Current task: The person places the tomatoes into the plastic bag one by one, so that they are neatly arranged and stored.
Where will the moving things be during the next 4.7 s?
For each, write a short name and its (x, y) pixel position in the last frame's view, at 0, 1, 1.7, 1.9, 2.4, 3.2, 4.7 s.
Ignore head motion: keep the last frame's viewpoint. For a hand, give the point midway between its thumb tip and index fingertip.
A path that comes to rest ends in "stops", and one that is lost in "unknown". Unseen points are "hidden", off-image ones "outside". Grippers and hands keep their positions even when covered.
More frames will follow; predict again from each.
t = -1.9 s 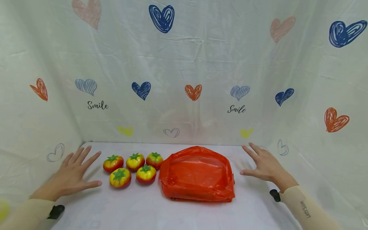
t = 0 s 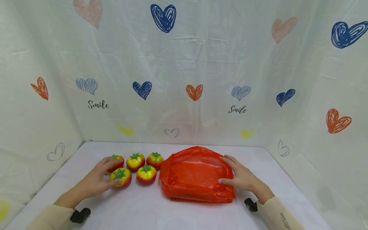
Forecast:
red and yellow tomato: (121, 178) (121, 178) (121, 178) (121, 177) (126, 168) (150, 163) (195, 157)
left hand: (119, 173) (122, 180) (122, 180) (122, 178) (126, 171) (152, 165) (197, 161)

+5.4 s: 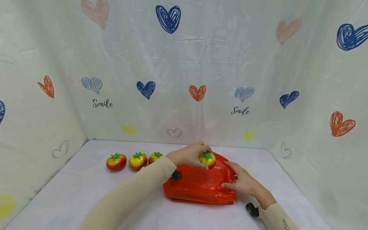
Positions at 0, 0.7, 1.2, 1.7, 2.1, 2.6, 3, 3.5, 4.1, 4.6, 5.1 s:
red and yellow tomato: (207, 160) (213, 165) (215, 168) stops
left hand: (209, 163) (215, 168) (218, 171) (219, 172) (219, 171) (216, 166) (210, 161) (198, 161) (178, 169) (157, 166) (137, 161)

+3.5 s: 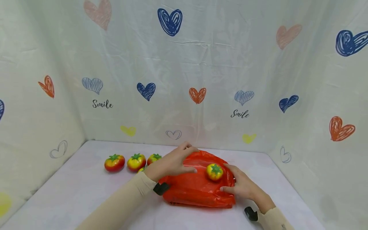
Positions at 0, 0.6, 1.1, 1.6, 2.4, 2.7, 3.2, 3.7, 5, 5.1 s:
left hand: (197, 164) (177, 171) (156, 168) (135, 163) (121, 159) (118, 158) (113, 158) (112, 160) (114, 163) (114, 163)

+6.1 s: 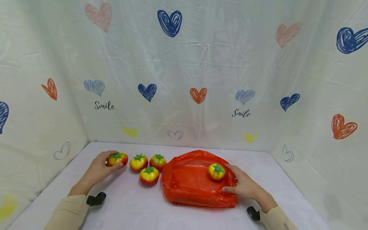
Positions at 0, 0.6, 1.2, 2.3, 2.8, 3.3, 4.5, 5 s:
red and yellow tomato: (117, 160) (124, 157) (130, 158) (145, 161) (156, 162) (167, 160) (187, 155) (195, 158)
left hand: (116, 160) (122, 157) (129, 159) (144, 162) (156, 163) (168, 163) (189, 157) (196, 160)

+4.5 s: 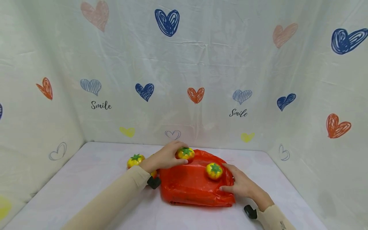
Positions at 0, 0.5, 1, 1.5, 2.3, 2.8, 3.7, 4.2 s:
red and yellow tomato: (185, 155) (192, 157) (196, 159) (199, 163) (198, 165) stops
left hand: (187, 156) (194, 160) (198, 162) (200, 166) (200, 169) (199, 169) (198, 167) (193, 165)

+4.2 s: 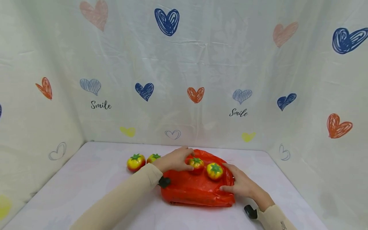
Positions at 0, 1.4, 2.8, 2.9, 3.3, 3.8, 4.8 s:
left hand: (192, 165) (171, 171) (144, 166) (143, 166) (138, 163) (135, 162) (134, 164)

